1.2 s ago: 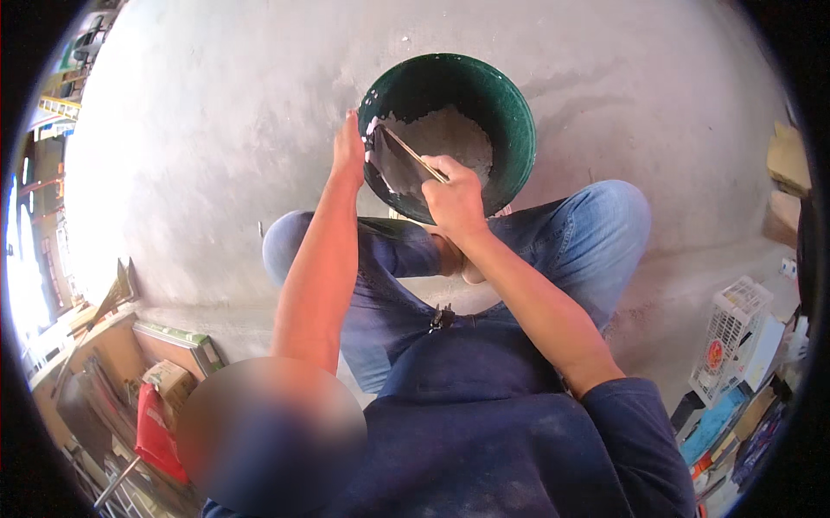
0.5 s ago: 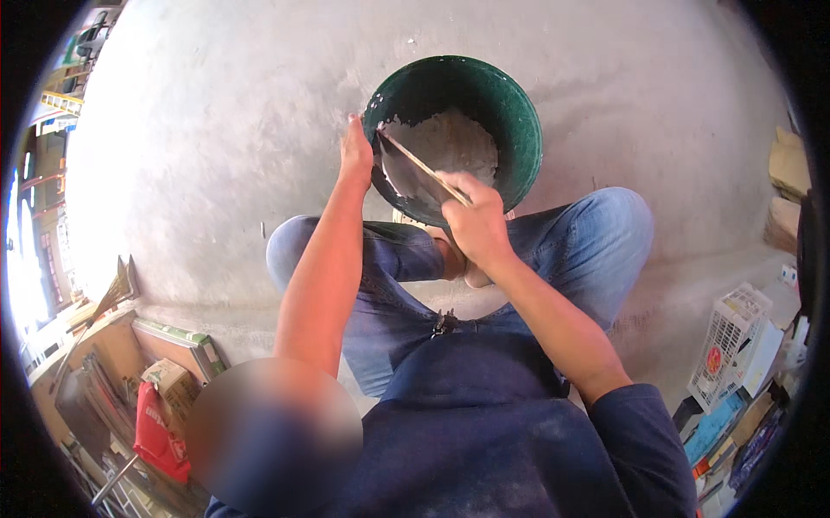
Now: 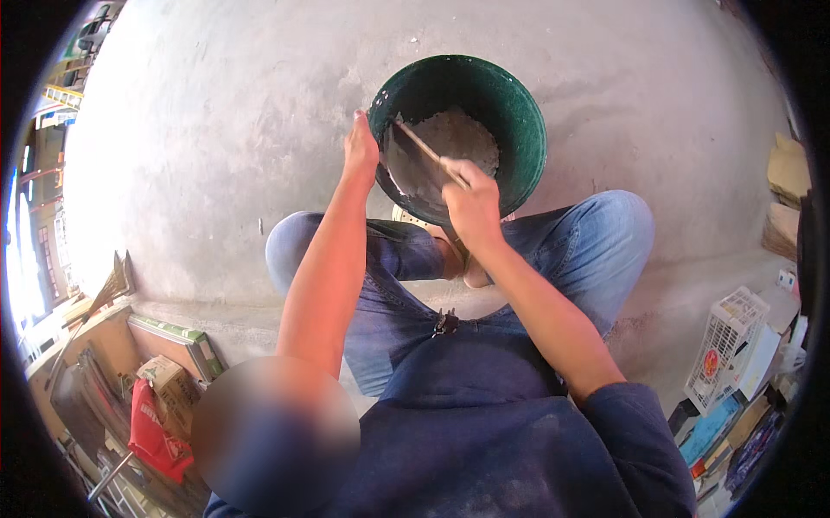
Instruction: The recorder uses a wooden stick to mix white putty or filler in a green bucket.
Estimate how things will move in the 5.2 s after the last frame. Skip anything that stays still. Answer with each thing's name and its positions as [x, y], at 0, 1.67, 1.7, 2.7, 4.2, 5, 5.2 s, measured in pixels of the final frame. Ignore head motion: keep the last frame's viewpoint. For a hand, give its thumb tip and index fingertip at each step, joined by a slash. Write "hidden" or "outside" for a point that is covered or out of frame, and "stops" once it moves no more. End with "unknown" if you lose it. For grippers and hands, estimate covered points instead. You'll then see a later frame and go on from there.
flat wooden stick: [427, 159] [453, 215] [448, 211] [447, 211] [434, 159] [426, 175] [423, 164]
right hand: [449, 196]/[441, 170] [488, 238]/[465, 214] [481, 233]/[461, 210] [470, 232]/[462, 213] [450, 184]/[444, 159] [454, 205]/[442, 182] [451, 192]/[441, 168]

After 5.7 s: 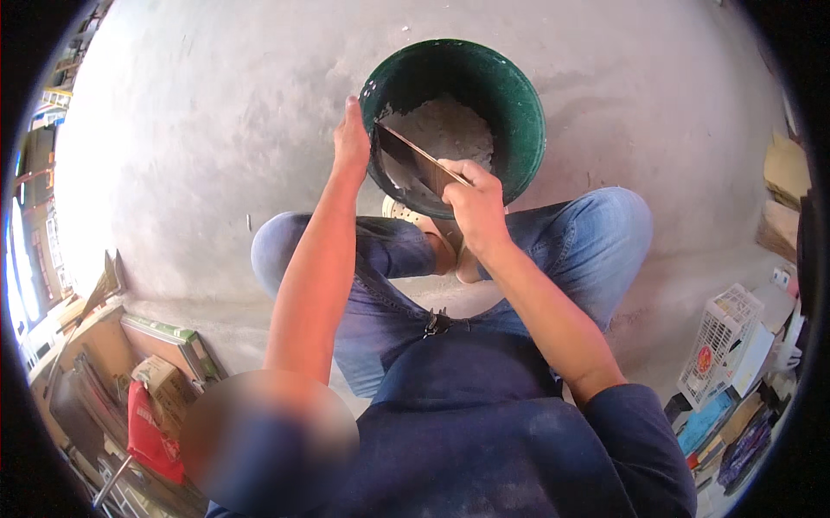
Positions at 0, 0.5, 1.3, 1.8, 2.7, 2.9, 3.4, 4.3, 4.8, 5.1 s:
flat wooden stick: [421, 161] [433, 156] [422, 201] [422, 207] [426, 188] [430, 150] [437, 194] [429, 184] [424, 190] [431, 192]
left hand: [351, 97]/[360, 108] [354, 93]/[365, 104] [358, 118]/[373, 124] stops
right hand: [447, 175]/[440, 155] [473, 189]/[461, 164] [450, 235]/[440, 212] [451, 249]/[438, 225] [463, 224]/[450, 200] [461, 197]/[447, 169] [468, 233]/[453, 201] [460, 219]/[444, 191] [453, 219]/[445, 196] [462, 225]/[450, 200]

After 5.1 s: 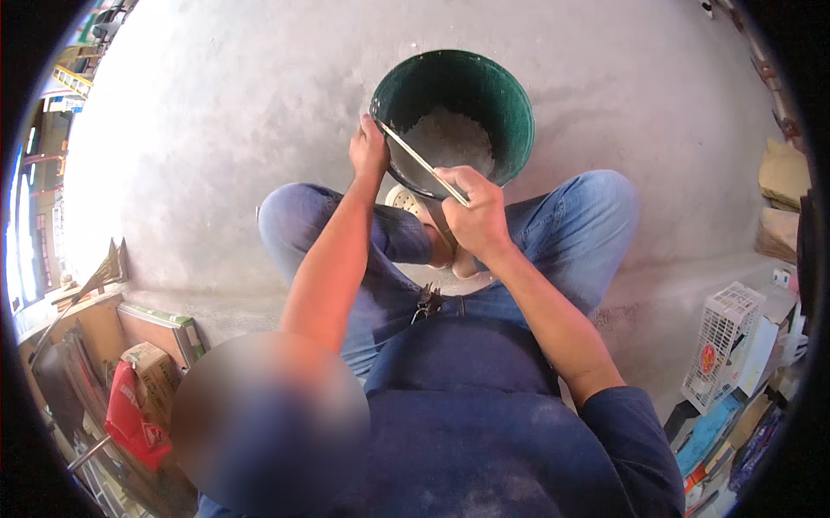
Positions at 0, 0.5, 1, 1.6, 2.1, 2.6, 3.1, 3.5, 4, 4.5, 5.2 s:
flat wooden stick: [424, 164] [422, 149] [428, 138] [468, 193] [436, 169] [431, 149] [429, 160] [424, 152] [422, 146] [435, 153] [429, 146]
left hand: [366, 114]/[375, 123] [366, 112]/[378, 122] [374, 114]/[372, 124] [356, 91]/[359, 108] [375, 82]/[375, 97] [361, 96]/[380, 106] [360, 95]/[378, 103] [359, 94]/[374, 106] [366, 88]/[378, 102] [385, 92]/[384, 100] [389, 91]/[390, 99]
right hand: [452, 196]/[441, 172] [450, 184]/[440, 159] [455, 168]/[445, 145] [504, 220]/[497, 201] [476, 190]/[466, 171] [465, 180]/[453, 160] [458, 187]/[447, 165] [456, 183]/[447, 162] [451, 171]/[442, 154] [452, 150]/[445, 144] [442, 139]/[438, 136]

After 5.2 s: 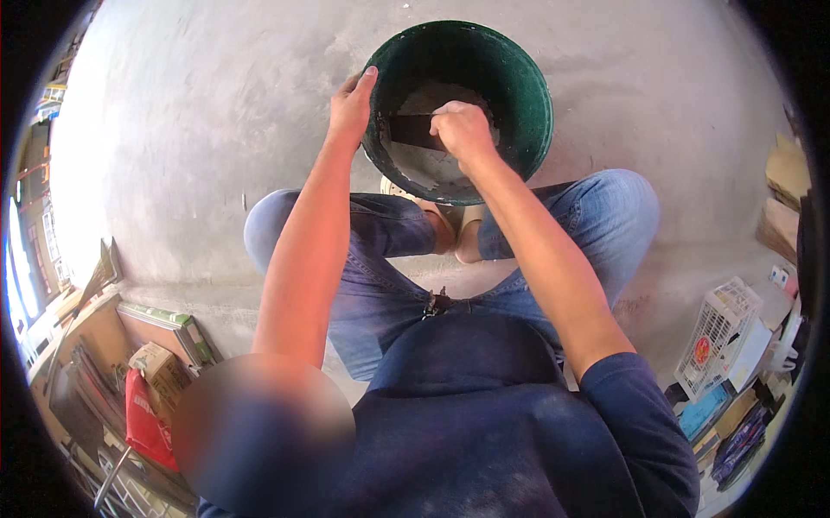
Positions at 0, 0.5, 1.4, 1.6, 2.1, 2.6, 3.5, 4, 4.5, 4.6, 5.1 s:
flat wooden stick: [421, 132] [461, 168] [435, 134] [422, 150] [426, 134] [420, 132] [424, 137] [452, 121] [464, 141] [481, 156] [486, 155]
left hand: [371, 69]/[373, 75] [368, 76]/[365, 77] [360, 76]/[358, 84] [373, 73]/[370, 81] [373, 72]/[371, 84] [369, 73]/[364, 84] [366, 72]/[361, 83] [390, 67]/[386, 77] [384, 57]/[375, 67] [375, 64]/[364, 73] [394, 126]/[376, 110]
right hand: [437, 125]/[432, 120] [508, 168]/[485, 156] [472, 117]/[455, 113] [446, 134]/[438, 131] [452, 124]/[446, 126] [455, 121]/[447, 118] [450, 135]/[443, 117] [488, 116]/[473, 100] [489, 151]/[470, 130] [501, 160]/[478, 140] [501, 163]/[485, 149]

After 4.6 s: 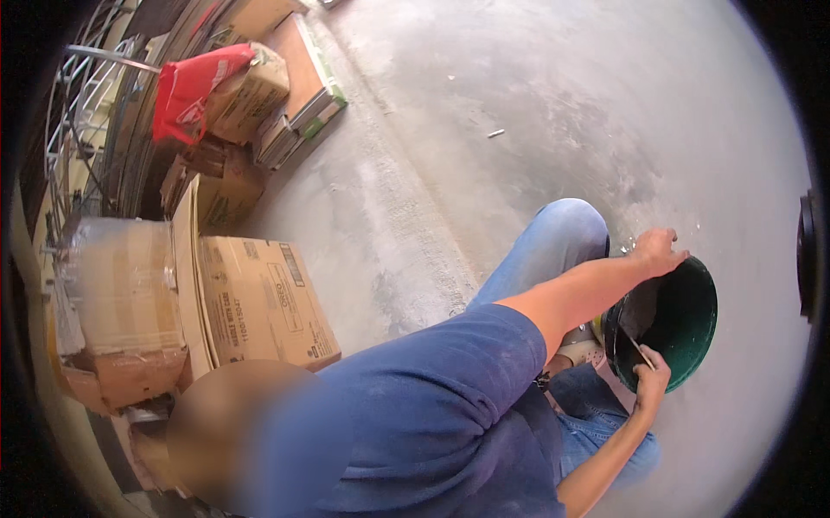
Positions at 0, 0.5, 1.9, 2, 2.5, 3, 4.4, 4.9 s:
green plastic bucket: [661, 324] [664, 320] [641, 334] [641, 338] [651, 347] [648, 350] [645, 341] [647, 349]
flat wooden stick: [635, 351] [633, 353] [637, 354] [634, 340] [641, 343] [639, 335] [650, 341] [639, 336]
left hand: [683, 253]/[669, 240] [637, 277]/[644, 258] [664, 254]/[651, 259] [667, 259]/[654, 263] [681, 279]/[666, 273] [679, 275]/[665, 271] [676, 267]/[661, 259] [678, 271]/[664, 266]
right hand: [640, 367]/[644, 343] [634, 366]/[636, 349] [633, 383]/[636, 368] [630, 368]/[633, 354] [634, 369]/[640, 355] [639, 352]/[641, 342] [650, 362]/[651, 351] [635, 350]/[637, 339]

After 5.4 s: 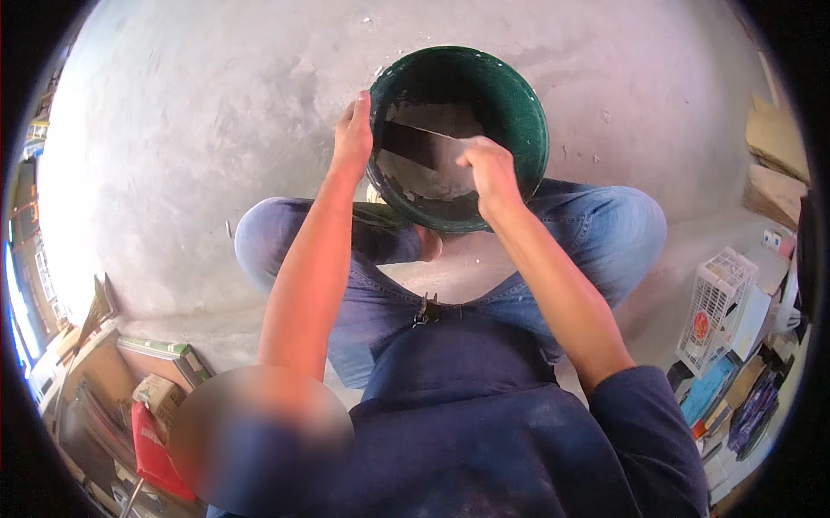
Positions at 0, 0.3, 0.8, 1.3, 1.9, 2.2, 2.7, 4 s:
green plastic bucket: [455, 139] [491, 138] [483, 136] [464, 139] stops
flat wooden stick: [425, 149] [451, 137] [444, 138] [427, 143] [445, 166] [441, 164] [442, 153] [435, 137]
left hand: [369, 89]/[373, 98] [392, 81]/[396, 92] [389, 83]/[392, 91] [366, 89]/[384, 92] [366, 88]/[382, 91] [366, 87]/[385, 95] [358, 84]/[388, 86] [378, 85]/[386, 106]
right hand: [464, 153]/[456, 152] [460, 137]/[457, 137] [465, 137]/[459, 139] [451, 148]/[445, 143] [466, 182]/[456, 165] [467, 179]/[457, 163] [467, 179]/[461, 159] [461, 142]/[455, 138]

